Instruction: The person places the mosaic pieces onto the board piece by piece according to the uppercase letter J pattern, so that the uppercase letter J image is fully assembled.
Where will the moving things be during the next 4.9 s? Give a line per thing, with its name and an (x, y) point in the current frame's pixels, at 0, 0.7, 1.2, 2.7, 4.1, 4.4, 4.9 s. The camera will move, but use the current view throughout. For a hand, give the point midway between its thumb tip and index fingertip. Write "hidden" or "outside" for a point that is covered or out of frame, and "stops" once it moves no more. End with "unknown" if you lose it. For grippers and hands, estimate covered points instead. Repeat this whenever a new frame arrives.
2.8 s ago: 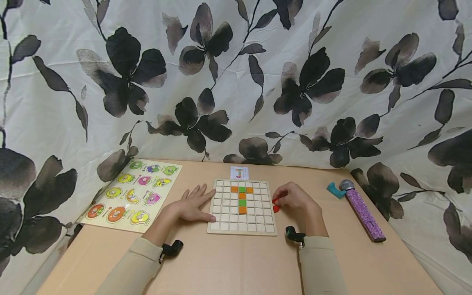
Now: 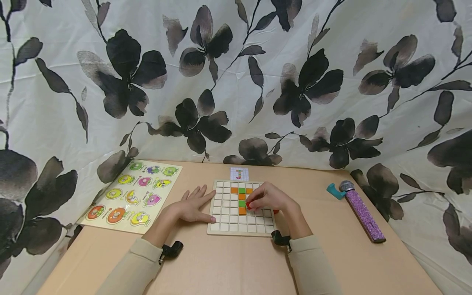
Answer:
red quarter-circle mosaic piece: (249, 206) (243, 212) (242, 217) stops
right hand: (246, 206) (241, 215) (240, 220) (240, 217) (266, 199) (272, 205) (273, 210)

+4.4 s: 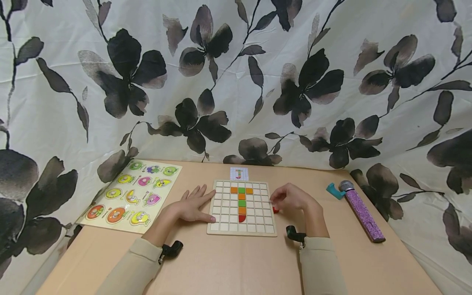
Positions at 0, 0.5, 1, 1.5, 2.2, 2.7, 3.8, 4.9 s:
red quarter-circle mosaic piece: (276, 211) (275, 209) (276, 208) (277, 208) (275, 202) (264, 194) (241, 198) (234, 215)
right hand: (272, 205) (273, 210) (275, 210) (275, 210) (274, 205) (263, 197) (239, 206) (233, 221)

